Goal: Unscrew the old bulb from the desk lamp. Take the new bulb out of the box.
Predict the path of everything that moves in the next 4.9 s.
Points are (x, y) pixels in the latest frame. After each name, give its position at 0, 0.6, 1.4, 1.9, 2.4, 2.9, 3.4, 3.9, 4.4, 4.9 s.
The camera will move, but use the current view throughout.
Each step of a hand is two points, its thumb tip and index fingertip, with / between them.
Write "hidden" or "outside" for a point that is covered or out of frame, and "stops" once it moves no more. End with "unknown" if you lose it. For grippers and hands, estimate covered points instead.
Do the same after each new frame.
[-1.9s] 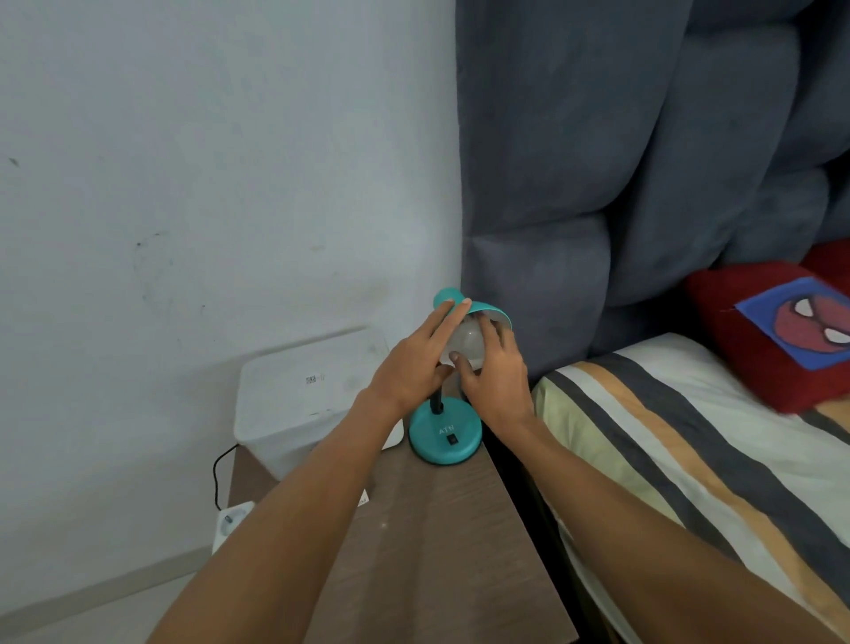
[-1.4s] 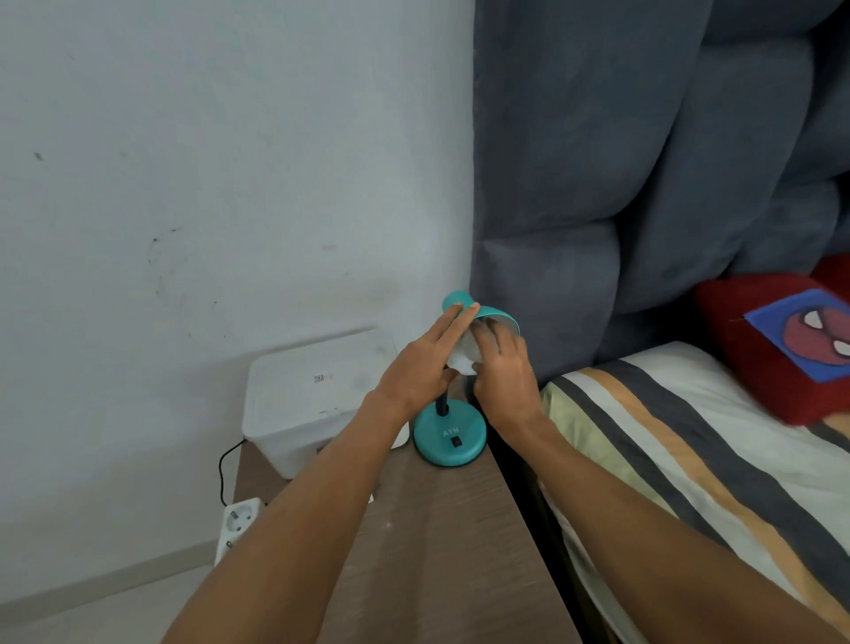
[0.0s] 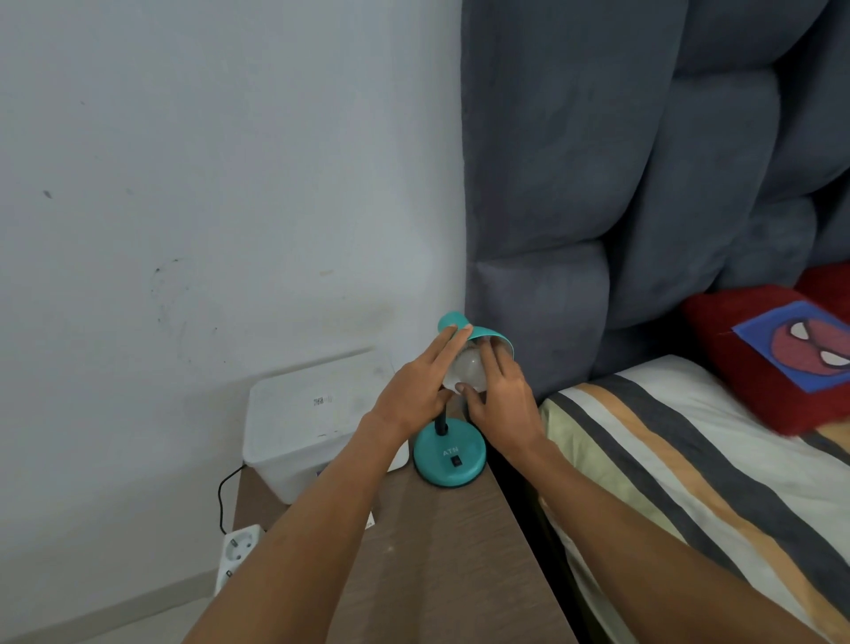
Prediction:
white light bulb: (469, 367) (468, 366) (471, 365) (474, 362) (473, 363) (472, 365) (479, 366) (495, 401) (417, 512) (400, 534)
purple and white bulb box: (369, 520) (369, 520) (369, 520) (369, 520) (369, 520) (369, 520) (369, 520) (369, 520) (369, 520) (342, 498)
left hand: (451, 390)/(467, 327) (451, 391)/(469, 325) (453, 389)/(468, 326) (453, 390)/(468, 326) (455, 389)/(469, 326) (451, 390)/(467, 326) (454, 391)/(467, 325) (446, 414)/(432, 339) (363, 516)/(338, 462) (359, 522)/(316, 470)
right hand: (465, 388)/(482, 340) (474, 394)/(475, 341) (472, 385)/(479, 341) (470, 383)/(477, 343) (466, 378)/(482, 343) (472, 387)/(475, 344) (472, 391)/(486, 346) (487, 418)/(497, 374) (424, 507)/(435, 460) (413, 535)/(425, 495)

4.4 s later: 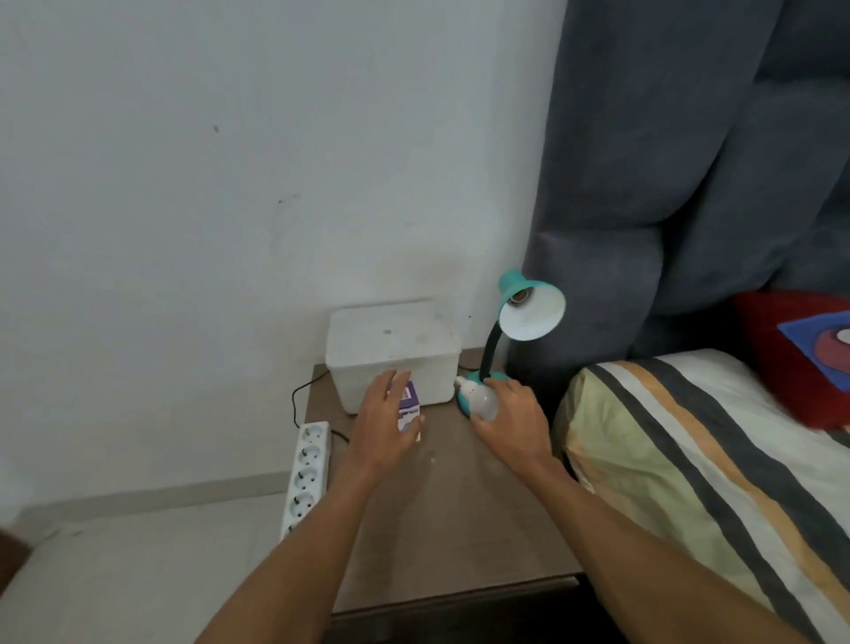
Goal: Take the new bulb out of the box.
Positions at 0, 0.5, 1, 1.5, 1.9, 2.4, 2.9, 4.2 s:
white light bulb: (479, 397) (460, 438) (452, 432) (453, 446) stops
white light bulb: hidden hidden hidden hidden hidden (404, 408) (402, 405) (428, 410)
left hand: (422, 417)/(407, 372) (413, 428)/(382, 383) (408, 438)/(390, 389) (405, 439)/(393, 393) (404, 438)/(393, 392) (401, 434)/(388, 379) stops
right hand: (474, 415)/(486, 383) (456, 447)/(468, 420) (441, 419)/(453, 399) (410, 412)/(398, 401) (403, 407)/(396, 402) (411, 360)/(421, 364) (403, 409)/(399, 392) (413, 358)/(412, 366)

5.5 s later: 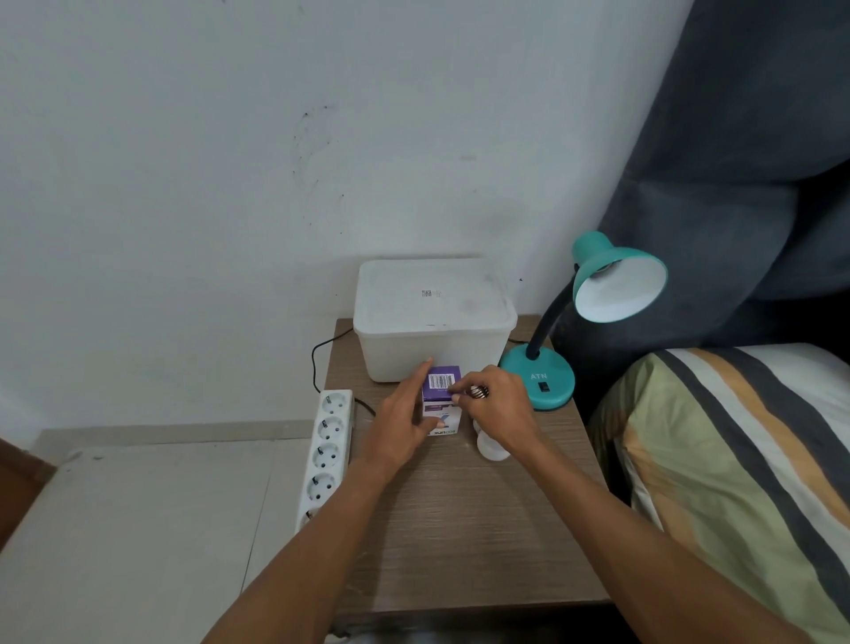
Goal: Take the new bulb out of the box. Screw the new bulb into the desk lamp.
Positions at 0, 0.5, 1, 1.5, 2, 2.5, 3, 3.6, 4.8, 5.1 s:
white light bulb: (481, 412) (482, 429) (486, 413) (530, 389) (654, 324) (643, 295) (626, 290) (626, 291) (629, 286) (615, 288)
purple and white bulb box: (442, 400) (442, 400) (438, 379) (445, 362) stops
left hand: (441, 420)/(429, 358) (437, 416)/(436, 368) (431, 400)/(427, 351) (447, 402)/(429, 346) (590, 350)/(597, 264) (581, 318)/(628, 245) (580, 319)/(627, 249) (592, 314)/(621, 250) (585, 315)/(622, 251) (584, 315)/(620, 248)
right hand: (454, 394)/(454, 384) (456, 395)/(452, 391) (479, 378)/(486, 371) (533, 352)/(540, 347) (652, 313)/(653, 292) (617, 306)/(650, 273) (609, 310)/(637, 272) (610, 296)/(644, 279) (620, 287)/(648, 269) (604, 300)/(635, 270)

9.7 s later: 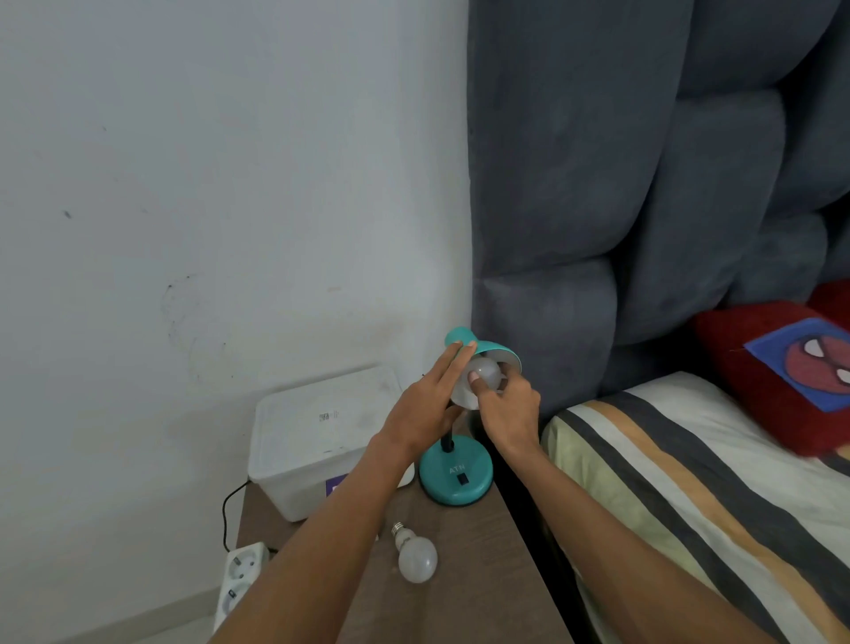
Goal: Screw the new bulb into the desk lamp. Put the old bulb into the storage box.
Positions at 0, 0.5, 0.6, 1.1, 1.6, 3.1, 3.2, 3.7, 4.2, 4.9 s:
white light bulb: (416, 556) (416, 556) (416, 556) (416, 556) (416, 556) (416, 556) (416, 556) (416, 556) (416, 556) (414, 528)
white storage box lid: (327, 417) (327, 417) (327, 417) (327, 417) (325, 417) (355, 605) (367, 640) outside stops
left hand: (469, 404)/(471, 344) (460, 414)/(442, 341) (435, 414)/(411, 350) (295, 439)/(258, 413) (298, 439)/(251, 419) outside/(240, 601) outside/(253, 634) outside outside/(284, 612) (311, 452)/(245, 414)
right hand: (476, 373)/(489, 367) (465, 371)/(470, 356) (438, 372)/(436, 353) (359, 413)/(369, 386) (363, 411)/(388, 386) (413, 605)/(442, 546) (424, 643)/(453, 582) outside/(465, 638) (423, 620)/(438, 575) (400, 539)/(396, 512)

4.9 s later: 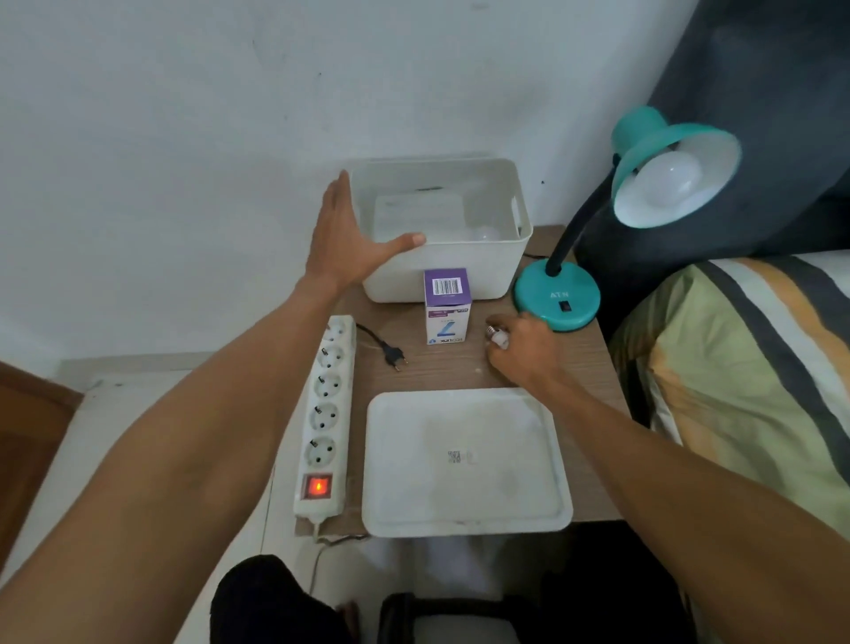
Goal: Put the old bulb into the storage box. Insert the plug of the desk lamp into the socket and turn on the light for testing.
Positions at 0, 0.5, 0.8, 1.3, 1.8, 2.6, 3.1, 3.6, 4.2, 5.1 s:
white light bulb: (502, 340) (501, 281) (468, 194) (443, 217) (444, 219) (444, 219) (444, 219) (444, 219) hidden hidden
white storage box lid: (464, 459) (464, 459) (464, 459) (464, 459) (464, 459) (463, 460) (464, 457) (463, 397) (442, 208) (434, 198)
left hand: (421, 234)/(345, 175) (427, 242)/(374, 195) (428, 240)/(372, 194) (427, 238)/(369, 192) (418, 242)/(328, 186) (449, 476)/(375, 411) (455, 478)/(390, 424) (438, 419)/(376, 367) (417, 226)/(365, 194) (411, 203)/(368, 183)
right hand: (491, 345)/(489, 321) (483, 280)/(486, 254) (451, 194)/(453, 167) (431, 224)/(437, 199) (440, 197)/(454, 172) (507, 463)/(537, 420) (505, 472)/(531, 434) (517, 409)/(540, 369) (497, 213)/(521, 176) (482, 195)/(507, 174)

